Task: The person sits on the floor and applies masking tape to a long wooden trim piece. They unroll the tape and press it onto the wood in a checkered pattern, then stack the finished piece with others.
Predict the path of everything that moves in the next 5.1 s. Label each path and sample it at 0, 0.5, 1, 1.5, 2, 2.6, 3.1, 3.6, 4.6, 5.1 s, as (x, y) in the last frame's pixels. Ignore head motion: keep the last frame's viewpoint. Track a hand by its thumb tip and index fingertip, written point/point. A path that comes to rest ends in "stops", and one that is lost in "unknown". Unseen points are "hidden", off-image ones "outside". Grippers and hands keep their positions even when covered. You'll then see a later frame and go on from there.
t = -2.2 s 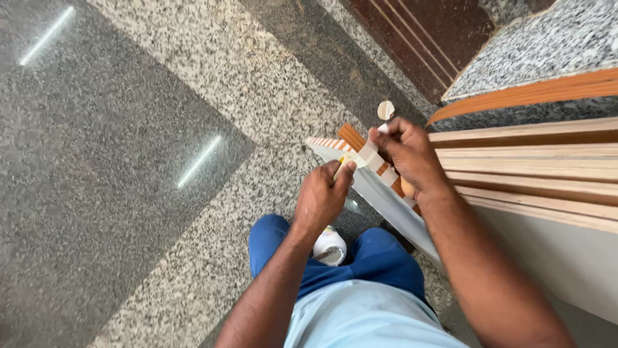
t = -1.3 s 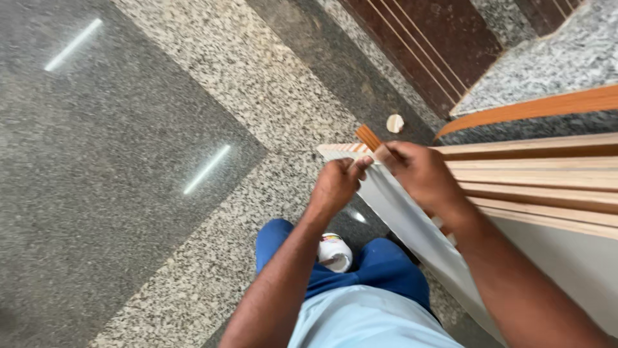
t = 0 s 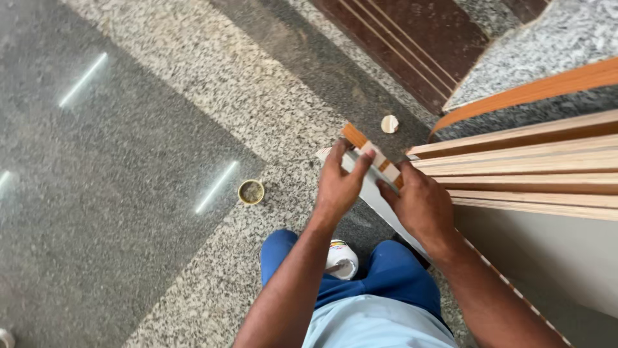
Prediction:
white panel with taped wood edge trim: (425, 237) (465, 270) (503, 293) outside outside outside outside outside outside outside
left hand: (371, 151)/(358, 140) (366, 179)/(338, 132) (433, 209)/(415, 149) (525, 335)/(488, 269) outside outside outside outside outside outside
right hand: (378, 186)/(397, 170) (412, 218)/(437, 217) (509, 281)/(533, 283) outside outside unknown

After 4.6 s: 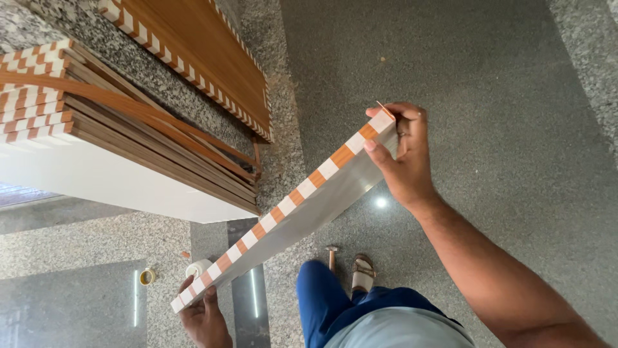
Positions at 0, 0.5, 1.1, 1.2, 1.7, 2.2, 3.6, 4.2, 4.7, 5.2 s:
white panel with taped wood edge trim: (304, 208) (306, 180) (300, 106) (303, 83) outside outside outside outside outside outside
left hand: (211, 285)/(191, 277) (225, 258)/(210, 250) (229, 167)/(207, 172) (225, 139)/(200, 142) (190, 26)/(174, 48) (168, 2)/(155, 38) (158, 17)/(144, 49) (175, 33)/(155, 51) (171, 28)/(156, 46) (168, 27)/(152, 46)
right hand: (367, 143)/(390, 106) (367, 87)/(370, 42) (336, 2)/outside outside outside outside outside outside outside outside

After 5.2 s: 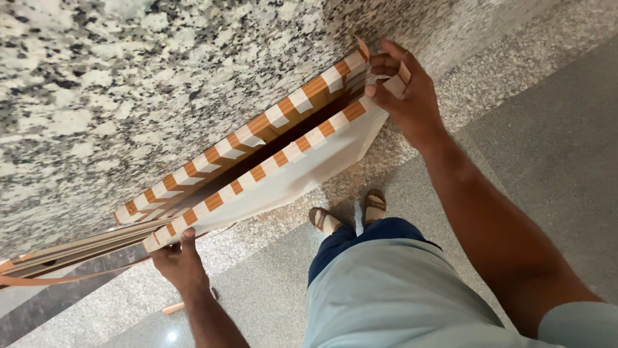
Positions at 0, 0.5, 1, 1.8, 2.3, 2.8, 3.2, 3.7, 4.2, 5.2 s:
white panel with taped wood edge trim: (288, 172) (292, 175) (291, 170) (284, 150) stops
left hand: (190, 229)/(162, 222) (189, 236)/(165, 227) (179, 248)/(152, 245) (307, 253)/(312, 243) (396, 231)/(358, 189) (395, 237)/(363, 196) (375, 250)/(339, 214) (323, 273)/(319, 271) (351, 254)/(348, 256) (369, 247)/(354, 235)
right hand: (366, 89)/(384, 39) (392, 114)/(408, 71) (388, 108)/(399, 67) (389, 103)/(401, 68) (368, 195)/(353, 191) (370, 197)/(366, 194) (343, 213)/(342, 210) (345, 205)/(351, 216) (398, 71)/(398, 42) (360, 169)/(356, 167)

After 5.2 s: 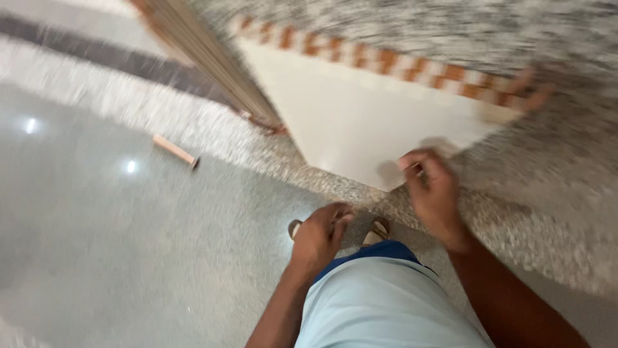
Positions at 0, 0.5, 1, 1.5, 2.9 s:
left hand: (349, 221)/(346, 205) (207, 223)/(177, 189) (77, 165)/(99, 130) (60, 63)/(122, 67) (69, 113)/(152, 106)
right hand: (403, 165)/(402, 162) (199, 182)/(205, 189) (102, 129)/(112, 131) (149, 51)/(158, 69) (144, 112)/(152, 112)

